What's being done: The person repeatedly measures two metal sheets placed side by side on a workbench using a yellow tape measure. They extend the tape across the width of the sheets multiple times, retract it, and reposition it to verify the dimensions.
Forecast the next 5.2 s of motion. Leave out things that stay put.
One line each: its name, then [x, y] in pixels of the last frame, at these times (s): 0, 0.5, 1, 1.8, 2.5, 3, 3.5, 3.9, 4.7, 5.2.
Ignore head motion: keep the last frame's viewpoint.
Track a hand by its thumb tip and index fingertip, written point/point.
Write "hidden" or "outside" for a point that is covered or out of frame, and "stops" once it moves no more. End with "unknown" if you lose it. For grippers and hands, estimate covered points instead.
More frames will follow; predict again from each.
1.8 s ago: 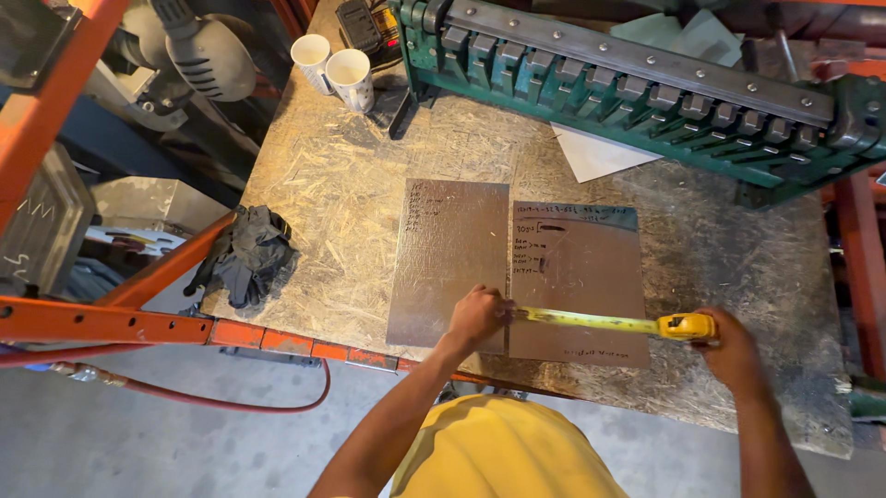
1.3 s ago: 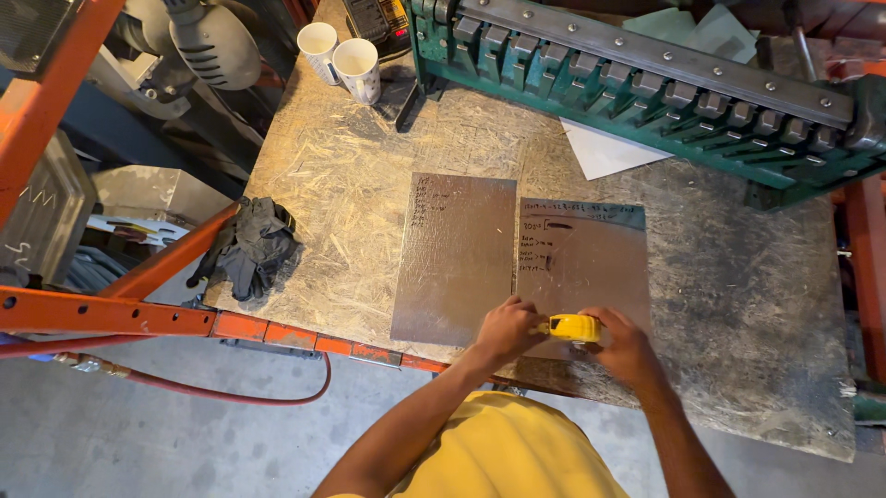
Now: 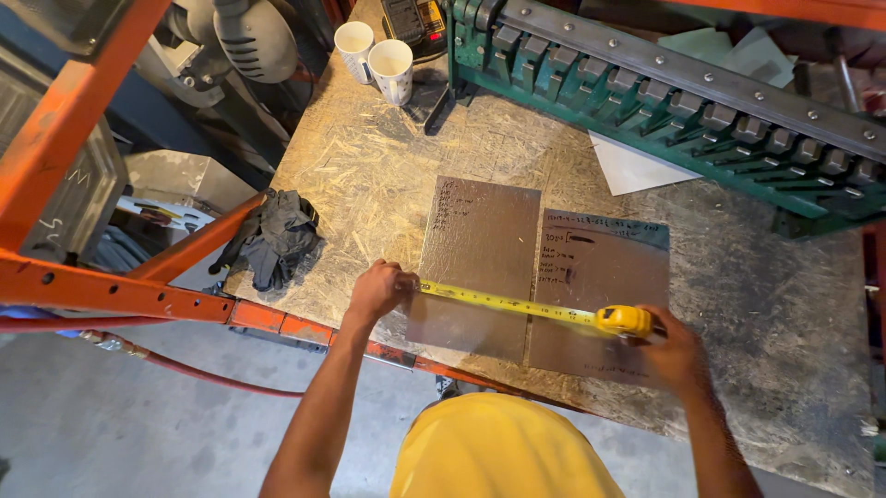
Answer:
yellow tape measure: [624, 321] [727, 339] [715, 343] [716, 343] [590, 326] [580, 330] [598, 307] stops
left hand: [410, 293]/[410, 286] [419, 288]/[410, 290] [420, 288]/[418, 281] [417, 283]/[415, 288] [521, 327]/[527, 314] [535, 339]/[536, 331] [494, 319]/[498, 315] [482, 306]/[481, 283] [483, 304]/[479, 274] [483, 304]/[480, 274]
right hand: [628, 348]/[637, 312] [724, 360]/[743, 326] [712, 362]/[730, 331] [709, 363]/[730, 331] [596, 354]/[600, 317] [576, 362]/[587, 322] [602, 322]/[624, 307] [641, 323]/[644, 304] [630, 336]/[641, 313] [630, 338]/[643, 314]

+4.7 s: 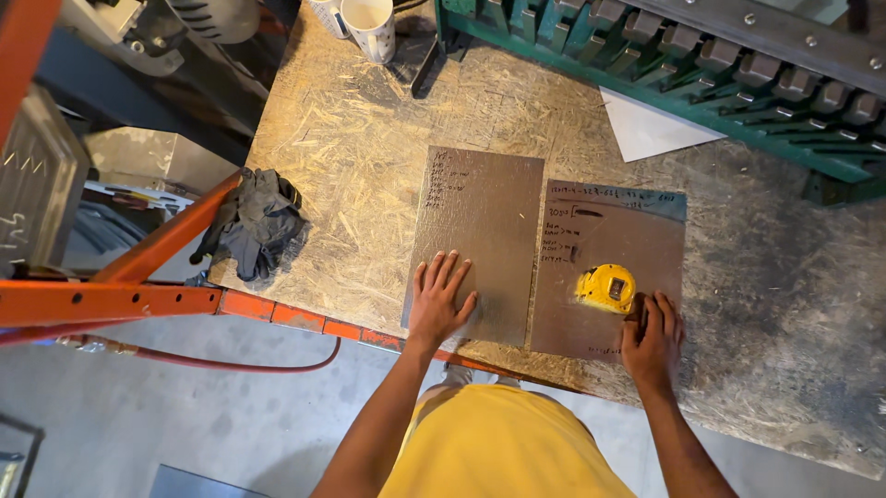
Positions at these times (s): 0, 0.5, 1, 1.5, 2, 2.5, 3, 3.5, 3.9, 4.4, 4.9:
yellow tape measure: [608, 288] [608, 288] [608, 288] [608, 288] [608, 288] [606, 291] [602, 307] [584, 322] [581, 323] [591, 315] [647, 318]
left hand: [476, 294]/[471, 262] [476, 294]/[472, 262] [475, 294]/[472, 262] [475, 296]/[471, 263] [473, 298]/[469, 264] [473, 299]/[469, 267] [517, 303]/[522, 289] [569, 339]/[574, 323] [566, 345]/[562, 317] [544, 328]/[551, 318] [528, 317]/[531, 305]
right hand: [633, 322]/[646, 298] [634, 324]/[648, 299] [634, 323]/[647, 299] [635, 319]/[647, 300] [606, 302]/[638, 261] [605, 316]/[622, 274] [590, 334]/[616, 294] [577, 347]/[594, 304] [573, 350]/[582, 305] [580, 340]/[595, 295] [638, 341]/[647, 304]

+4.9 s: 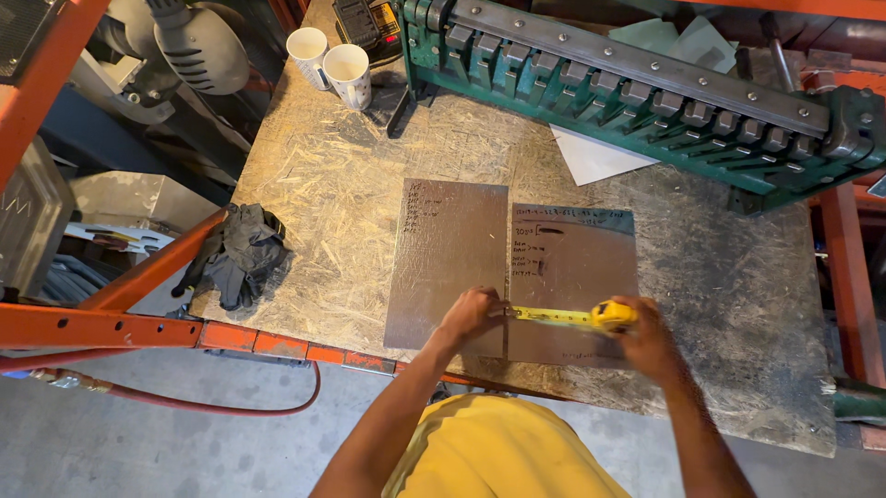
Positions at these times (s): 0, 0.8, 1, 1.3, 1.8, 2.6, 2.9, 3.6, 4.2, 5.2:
yellow tape measure: [615, 315] [696, 322] [696, 324] [692, 324] [604, 322] [548, 322] [652, 310] [695, 323] [696, 324] [547, 313]
left hand: [508, 321]/[510, 311] [511, 317]/[512, 304] [511, 317]/[512, 305] [509, 318]/[511, 304] [534, 329]/[534, 318] [434, 323]/[432, 315] [386, 302]/[389, 287] [386, 298]/[389, 284] [388, 300]/[391, 286] [518, 323]/[519, 308]
right hand: [609, 337]/[613, 300] [700, 343]/[704, 303] [700, 345]/[704, 303] [701, 345]/[701, 303] [603, 343]/[609, 305] [554, 340]/[546, 305] [659, 329]/[663, 288] [696, 343]/[703, 305] [697, 344]/[707, 310] [556, 332]/[550, 299]

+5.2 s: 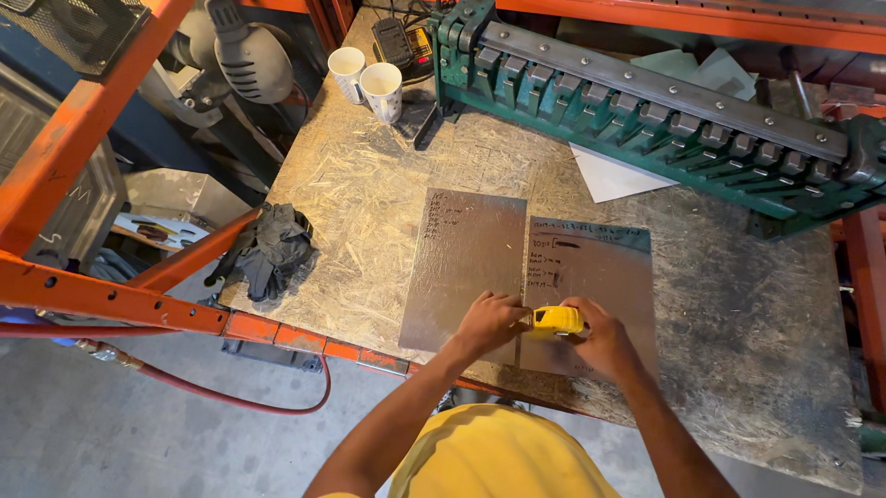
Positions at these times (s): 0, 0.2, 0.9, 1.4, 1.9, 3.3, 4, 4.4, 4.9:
left hand: [529, 328]/[530, 314] [530, 331]/[534, 319] [499, 326]/[504, 323] [469, 294]/[464, 265] [470, 292]/[466, 263] [471, 291]/[467, 262] [469, 293]/[466, 264] [468, 293]/[466, 268] [501, 315]/[506, 314]
right hand: [566, 340]/[562, 306] [560, 346]/[565, 308] [581, 330]/[595, 310] [609, 312]/[604, 290] [610, 312]/[605, 292] [612, 312]/[609, 293] [604, 310]/[604, 292] [576, 332]/[582, 290] [576, 355]/[569, 302]

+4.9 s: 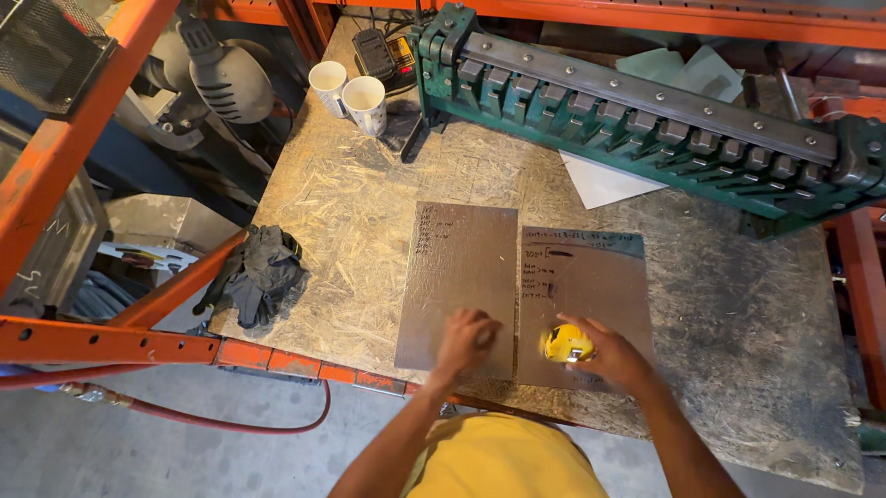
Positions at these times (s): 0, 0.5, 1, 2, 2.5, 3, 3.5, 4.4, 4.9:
yellow tape measure: [568, 343] [569, 352] [602, 344] [609, 336] [582, 342] [604, 340] [697, 340] [692, 339] [592, 340]
left hand: [496, 332]/[501, 331] [548, 363]/[556, 340] [539, 352]/[543, 337] [536, 342]/[537, 327] [561, 352]/[563, 341] [526, 345]/[531, 337] [528, 332]/[528, 319] [526, 333]/[527, 317] [546, 349]/[547, 333]
right hand: [572, 372]/[564, 318] [571, 375]/[565, 332] [609, 368]/[597, 329] [612, 357]/[605, 321] [586, 363]/[574, 328] [610, 363]/[596, 322] [699, 361]/[699, 321] [696, 363]/[694, 321] [604, 363]/[589, 318]

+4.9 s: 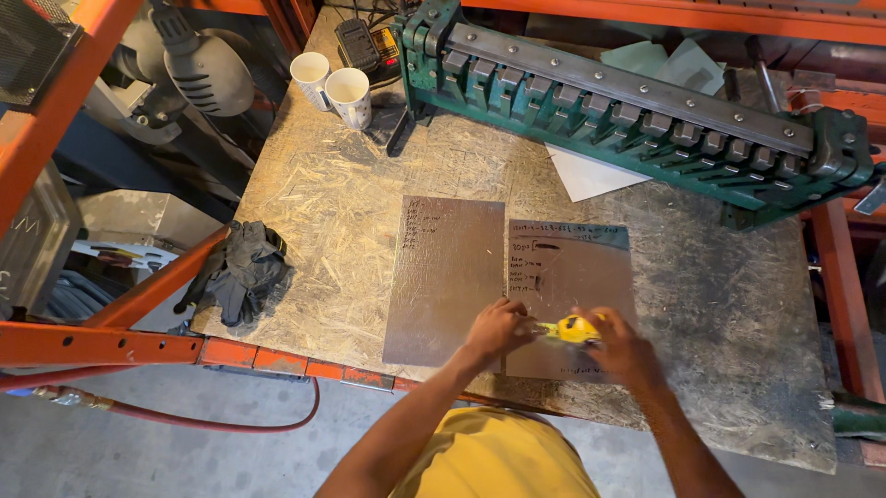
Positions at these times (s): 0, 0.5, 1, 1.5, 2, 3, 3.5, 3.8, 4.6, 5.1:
yellow tape measure: [579, 329] [537, 330] [545, 319] [680, 315] [683, 318] [637, 308] [536, 309] [537, 313] [631, 315] [701, 335]
left hand: [533, 339]/[535, 323] [513, 346]/[509, 336] [444, 324]/[449, 311] [386, 295]/[388, 285] [388, 292]/[388, 284] [427, 296]/[429, 284] [509, 318]/[508, 304] [515, 324]/[513, 310] stops
right hand: [590, 352]/[576, 308] [551, 354]/[526, 319] [553, 344]/[535, 307] [692, 334]/[682, 299] [696, 336]/[689, 302] [651, 326]/[642, 289] [549, 331]/[532, 293] [553, 332]/[533, 296] [642, 334]/[631, 292] [708, 351]/[710, 317]

